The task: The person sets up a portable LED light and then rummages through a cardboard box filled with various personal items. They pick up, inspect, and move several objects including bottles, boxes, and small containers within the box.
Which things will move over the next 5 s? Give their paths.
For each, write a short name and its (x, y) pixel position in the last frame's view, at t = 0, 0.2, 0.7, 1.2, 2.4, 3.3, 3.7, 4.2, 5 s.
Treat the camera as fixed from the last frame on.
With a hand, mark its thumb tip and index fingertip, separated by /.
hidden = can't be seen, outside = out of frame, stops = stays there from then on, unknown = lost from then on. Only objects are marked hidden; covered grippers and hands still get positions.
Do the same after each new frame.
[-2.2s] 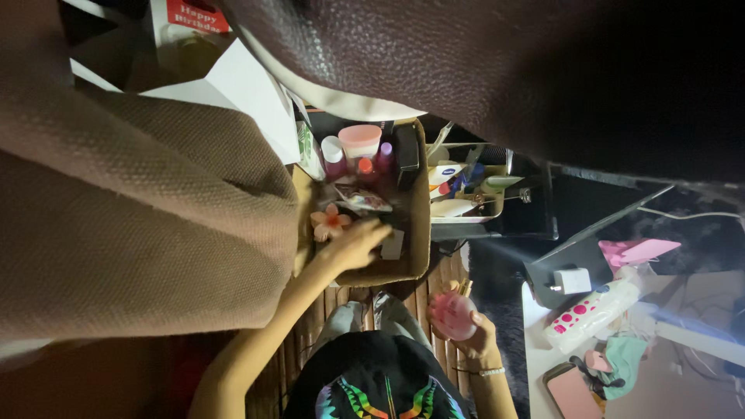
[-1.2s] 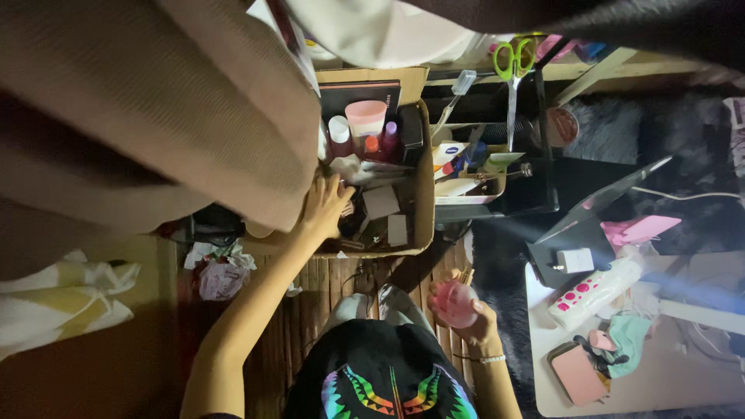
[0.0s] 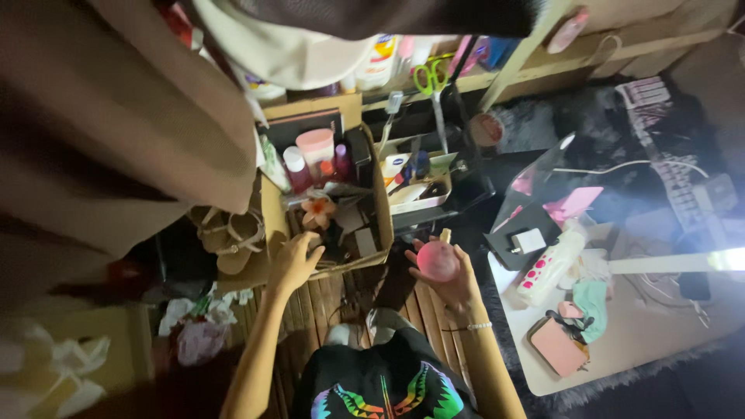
round pink perfume bottle: (438, 260) (442, 255) (475, 252) (516, 258) (505, 233) stops
black and white hair bow: hidden hidden hidden hidden hidden (316, 219) (336, 229) (344, 234) hidden
left hand: (322, 248)/(315, 236) (320, 246)/(314, 236) (317, 242)/(311, 231) (314, 245)/(308, 235) (302, 242)/(301, 231) (296, 211)/(292, 196) (298, 223)/(301, 214) (301, 199)/(298, 186) (320, 234)/(320, 217)
right hand: (458, 246)/(431, 239) (460, 242)/(432, 240) (466, 254)/(464, 245) (496, 252)/(517, 247) (440, 286)/(442, 289) (382, 233)/(387, 230) (355, 220)/(349, 209) (351, 230)/(359, 226) (337, 222)/(338, 205)

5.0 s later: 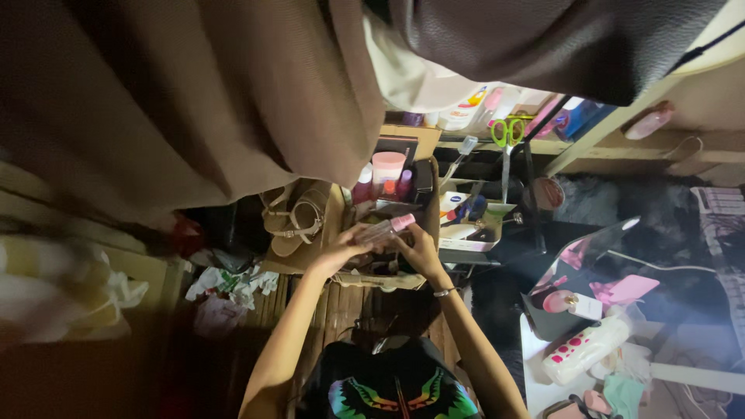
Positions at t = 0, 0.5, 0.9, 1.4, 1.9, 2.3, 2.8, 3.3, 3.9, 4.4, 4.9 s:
clear spray bottle with pink top: (384, 230) (397, 229) (403, 237) (406, 283) (434, 243) (453, 216) (474, 187) (444, 161) (426, 192) (412, 214) (412, 214)
left hand: (374, 248)/(376, 232) (378, 255)/(375, 235) (367, 229)/(374, 224) (401, 250)/(417, 246) (404, 249)/(405, 247) (381, 258)/(371, 252) (379, 249)/(371, 249) (367, 238)/(368, 239) (354, 232)/(356, 224) (334, 243)/(332, 223) (376, 218)/(369, 212)
right hand: (391, 241)/(396, 226) (405, 232)/(402, 218) (410, 237)/(408, 221) (403, 281)/(387, 279) outside/(463, 409) outside (470, 183)/(477, 177) (444, 164)/(447, 157) (414, 210)/(415, 212) (369, 235)/(368, 225) (377, 254)/(372, 238)

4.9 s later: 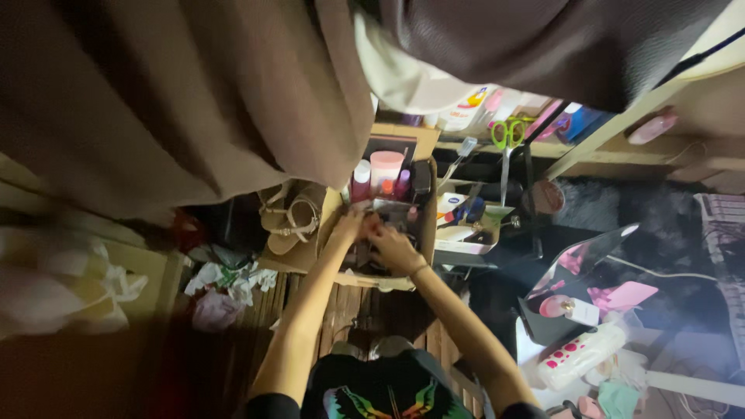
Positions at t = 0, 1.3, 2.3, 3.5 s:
left hand: (374, 218)/(368, 212) (223, 286)/(232, 273) (341, 220)/(339, 212) (370, 230)/(362, 211)
right hand: (374, 255)/(369, 238) (389, 244)/(392, 238) (387, 247)/(393, 242) (391, 246)/(398, 239)

